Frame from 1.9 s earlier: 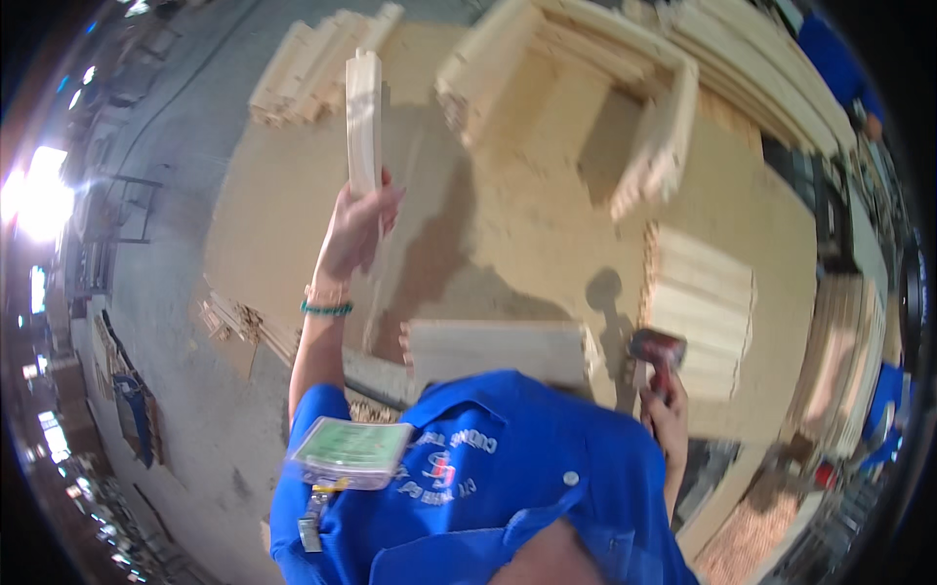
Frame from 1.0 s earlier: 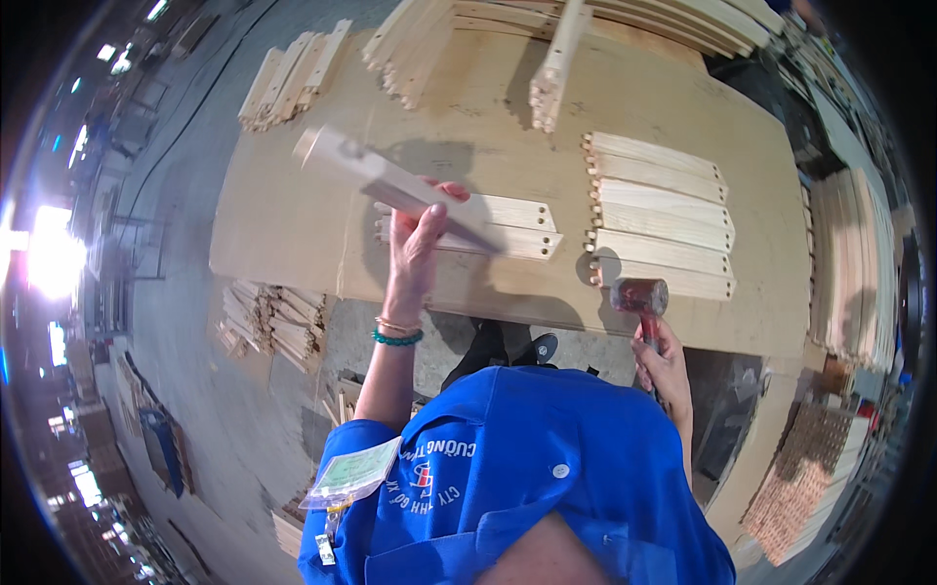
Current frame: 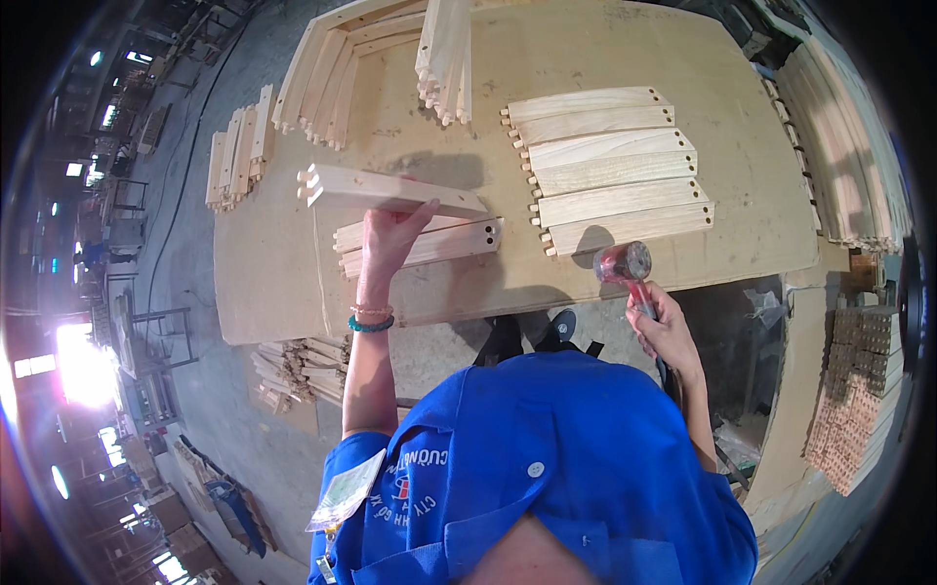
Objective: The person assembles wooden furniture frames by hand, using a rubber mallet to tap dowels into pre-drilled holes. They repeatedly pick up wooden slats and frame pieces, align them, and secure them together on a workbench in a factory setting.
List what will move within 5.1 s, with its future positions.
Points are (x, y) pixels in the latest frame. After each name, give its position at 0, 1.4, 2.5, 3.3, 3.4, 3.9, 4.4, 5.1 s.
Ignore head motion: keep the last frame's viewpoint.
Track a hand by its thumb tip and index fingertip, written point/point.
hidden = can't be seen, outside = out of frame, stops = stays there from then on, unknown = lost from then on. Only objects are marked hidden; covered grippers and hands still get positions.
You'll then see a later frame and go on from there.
red rubber mallet: (638, 292) (502, 74) (661, 190) (665, 20) (849, 107) hidden (727, 83) (507, 27)
curved wooden rail with dowel ends: (392, 192) (448, 168) (401, 192) (446, 213) (466, 194) (470, 189) (459, 187) outside
wooden slat with drilled holes: (410, 227) (410, 227) (297, 198) (321, 192) (325, 182) (313, 178) (318, 177) (236, 86)
wooden slat with drilled holes: (425, 249) (425, 249) (425, 249) (425, 249) (425, 249) (425, 249) (425, 249) (479, 52)
left hand: (430, 204)/(419, 183) (466, 184)/(435, 168) (299, 226)/(288, 200) (302, 212)/(315, 160) (311, 194)/(329, 142) (332, 165)/(343, 135) (333, 173)/(348, 135) (275, 53)/(272, 57)
right hand: (630, 312)/(632, 306) (470, 95)/(482, 87) (638, 191)/(639, 182) (677, 38)/(646, 49) unknown

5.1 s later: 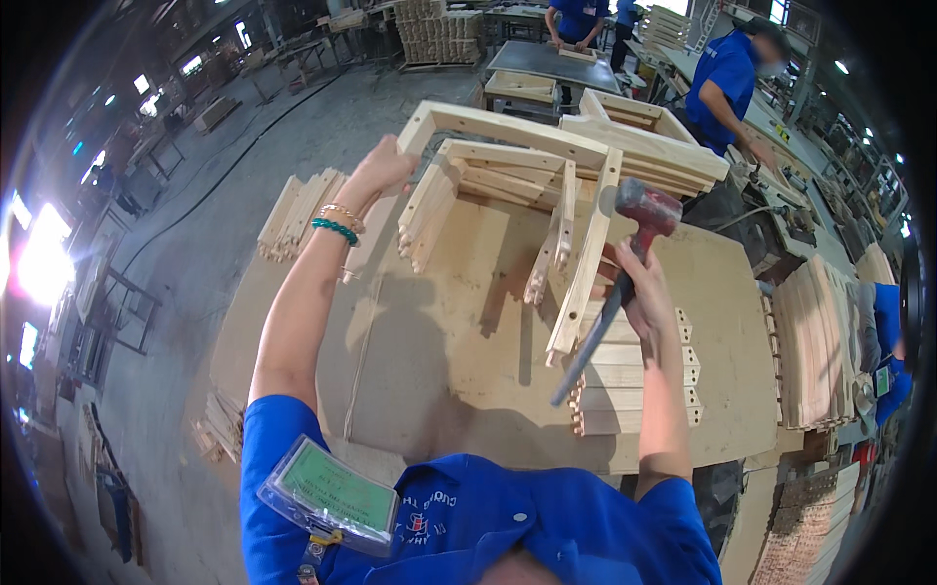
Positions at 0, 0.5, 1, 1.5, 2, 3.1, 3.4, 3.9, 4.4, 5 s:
red rubber mallet: (631, 263) (597, 183) (666, 316) (671, 438) (698, 436) (743, 439) (740, 430) (753, 399) (783, 265) (792, 281)
curved wooden rail with dowel ends: (512, 130) (495, 136) (511, 141) stops
wooden slat with drilled holes: (392, 175) (418, 193) (420, 174) stops
wooden slat with drilled holes: (587, 260) (567, 211) (571, 200) stops
curved wooden rail with dowel ends: (341, 199) (341, 199) (343, 198) (321, 183) (534, 211) (676, 272) (679, 266) (699, 269) (700, 268) (680, 249)
wooden slat with drilled holes: (615, 312) (615, 312) (615, 312) (615, 312) (615, 312) (615, 312) (615, 312) (615, 312) (615, 312) (575, 286)
left hand: (418, 157)/(406, 154) (435, 150)/(427, 152) (345, 209)/(340, 205) (332, 189)/(308, 184) (530, 281)/(547, 244) (678, 284)/(666, 283) (683, 282)/(668, 278) (700, 298)/(691, 277) (701, 297)/(688, 268) (673, 273)/(664, 241)
right hand: (622, 240)/(617, 242) (571, 172)/(576, 169) (658, 303)/(661, 310) (670, 424)/(666, 430) (699, 424)/(694, 421) (742, 439)/(742, 426) (738, 429)/(738, 416) (758, 391)/(749, 388) (781, 254)/(779, 277) (797, 273)/(784, 297)

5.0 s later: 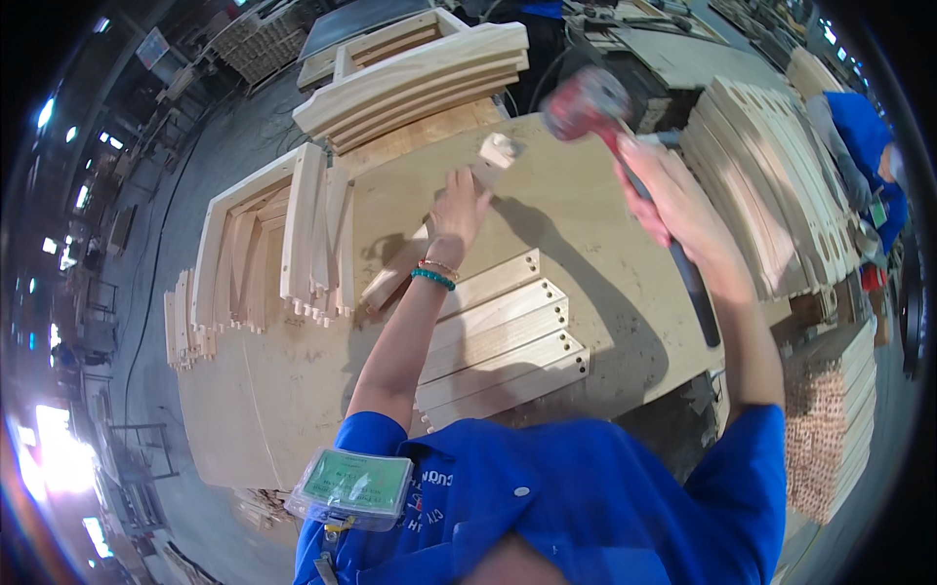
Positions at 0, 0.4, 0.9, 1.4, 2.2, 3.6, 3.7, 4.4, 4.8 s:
red rubber mallet: (627, 158) (685, 273) (707, 320) (700, 338) (713, 225) (591, 119) (584, 88) (641, 166) (614, 252)
curved wooden rail with dowel ends: (483, 173) (511, 196) (490, 193) (460, 235) (539, 227) (523, 243) (521, 241) (516, 230) (452, 93)
wooden slat with drilled holes: (398, 269) (414, 196) (336, 173) (335, 218) (400, 213) (396, 221) (393, 219) (402, 204) (319, 157)
wooden slat with drilled holes: (476, 288) (476, 288) (476, 288) (476, 288) (476, 288) (476, 288) (476, 288) (476, 288) (499, 219)
left hand: (494, 201)/(464, 170) (432, 186)/(414, 175) (372, 203)/(364, 175) (357, 254)/(355, 217) (438, 220)/(464, 162) (455, 204)/(456, 177) (451, 205)/(453, 178) (445, 190)/(445, 172) (329, 150)/(313, 119)
right hand: (626, 144)/(625, 188) (693, 254)/(681, 284) (723, 307)/(701, 330) (716, 325)/(694, 346) (730, 219)/(710, 249) (566, 114)/(610, 164) (570, 77)/(612, 135) (631, 164)/(638, 184) (596, 249)/(611, 230)

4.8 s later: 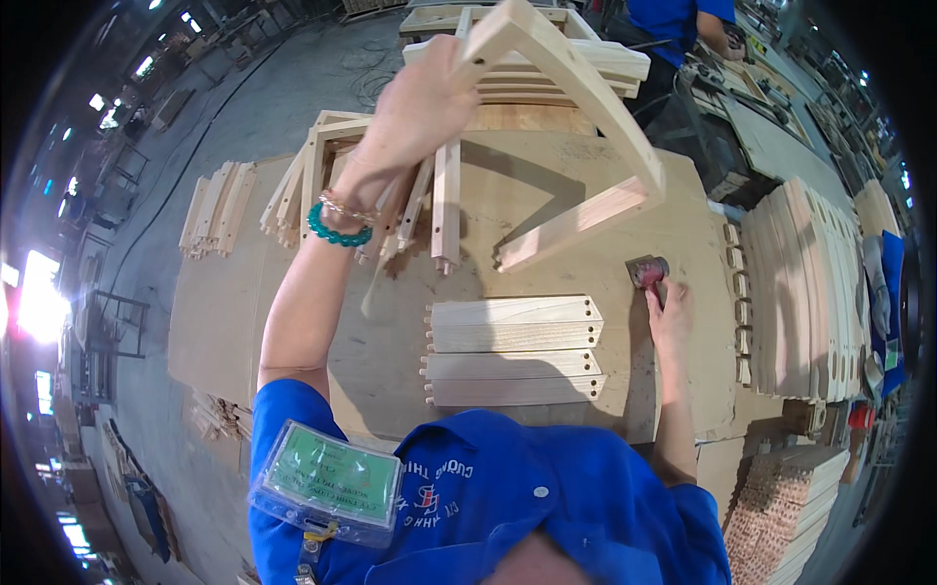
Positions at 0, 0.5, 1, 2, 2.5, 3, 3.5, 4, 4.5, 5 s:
curved wooden rail with dowel ends: (348, 129) (348, 129) (348, 129) (365, 120) (324, 107) (315, 117) (316, 100) (316, 100) (316, 100) (332, 92)
wooden slat with drilled holes: (310, 190) (310, 190) (310, 190) (261, 190) (205, 182) (197, 179) (197, 156) (197, 156) (197, 156) (234, 159)
wooden slat with drilled holes: (447, 197) (447, 197) (447, 197) (438, 184) (368, 177) (351, 180) (356, 163) (356, 163) (356, 163) (370, 176)
curved wooden rail with dowel ends: (597, 95) (392, 91) (382, 146) (385, 106) (342, 90) (338, 99) (345, 95) (371, 113) (342, 128) (341, 75)
wooden slat with drilled holes: (439, 95) (311, 212) (336, 245) (316, 182) (255, 164) (256, 163) (271, 168) (290, 182) (268, 194) (263, 151)
wooden slat with drilled holes: (574, 224) (527, 169) (501, 189) (491, 188) (432, 176) (422, 181) (435, 172) (453, 201) (423, 206) (401, 140)
stack of U-shaped wooden frames: (373, 183) (373, 183) (373, 183) (351, 163) (309, 147) (302, 155) (311, 146) (311, 146) (311, 146) (326, 138)
left hand: (464, 91)/(457, 56) (316, 163)/(317, 162) (360, 219)/(334, 209) (325, 191)/(313, 168) (270, 159)/(283, 164) (260, 157)/(279, 154) (278, 159)/(293, 156) (295, 160)/(302, 147) (289, 183)/(270, 147) (282, 119)/(290, 110)
right hand: (645, 287)/(663, 276) (486, 176)/(491, 148) (461, 195)/(474, 174) (455, 166)/(456, 170) (390, 145)/(415, 145) (395, 149)/(409, 142) (440, 126)/(432, 136) (445, 167)/(452, 174) (393, 191)/(427, 146) (389, 110)/(405, 76)

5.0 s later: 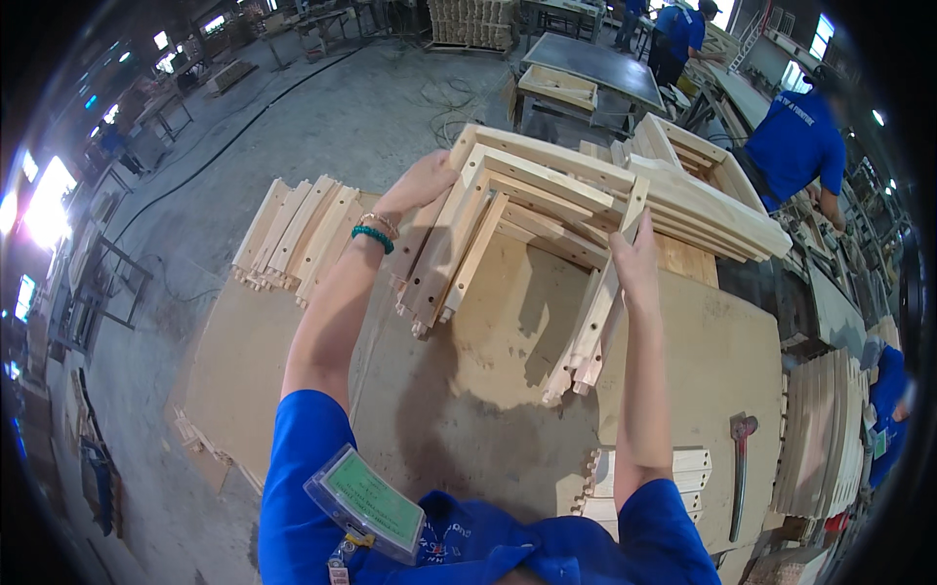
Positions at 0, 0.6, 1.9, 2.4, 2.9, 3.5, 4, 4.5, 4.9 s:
curved wooden rail with dowel ends: (553, 178) (552, 185) (569, 197) stops
wooden slat with drilled holes: (589, 314) (582, 318) (608, 316) stops
curved wooden rail with dowel ends: (556, 156) (563, 160) (579, 173) stops
wooden slat with drilled holes: (612, 275) (612, 271) (632, 303) stops
curved wooden rail with dowel ends: (334, 246) (334, 246) (335, 253) (360, 401) (688, 539) (736, 440) (721, 397) (760, 400) (765, 396)
row of four drilled wooden slats: (644, 490) (644, 490) (644, 490) (641, 471) (662, 440) stops
stack of U-shaped wooden frames: (527, 234) (530, 233) (542, 258) stops
left hand: (461, 175)/(462, 161) (459, 196)/(470, 189) (330, 289)/(321, 279) (348, 394)/(359, 363) (680, 483)/(672, 454) (692, 406)/(686, 391) (683, 369)/(673, 357) (716, 385)/(699, 363) (720, 371)/(705, 356)
right hand: (616, 238)/(635, 201) (617, 240)/(646, 203) (716, 421)/(732, 403) (601, 521)/(624, 472) (719, 437)/(738, 411) (729, 467)/(737, 462) (727, 473)/(736, 467) stops

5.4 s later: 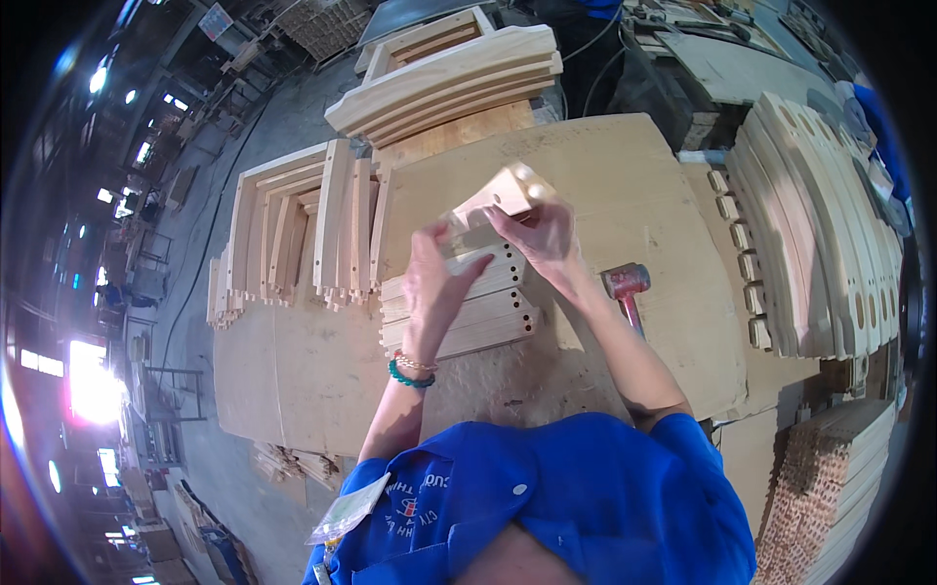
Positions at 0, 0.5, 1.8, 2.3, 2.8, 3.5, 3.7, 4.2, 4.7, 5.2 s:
curved wooden rail with dowel ends: (495, 205) (429, 235) (441, 225) (422, 242) (450, 227) (458, 213) (457, 198) (498, 201) (431, 226) (444, 226)
left hand: (484, 245)/(460, 229) (447, 242)/(434, 218) (467, 235)/(450, 218) (422, 237)/(419, 233) (485, 232)/(468, 226) (479, 210)/(458, 208) (470, 198)/(461, 220) (473, 237)/(454, 200) (459, 240)/(447, 214) (478, 242)/(457, 213)
right hand: (482, 219)/(487, 193) (626, 249)/(623, 229) (651, 299)/(648, 284) (652, 305)/(649, 290) (657, 304)/(654, 289) (586, 277)/(586, 244) (512, 265)/(488, 226) (500, 235)/(479, 187) (589, 245)/(583, 220) (627, 279)/(621, 257)

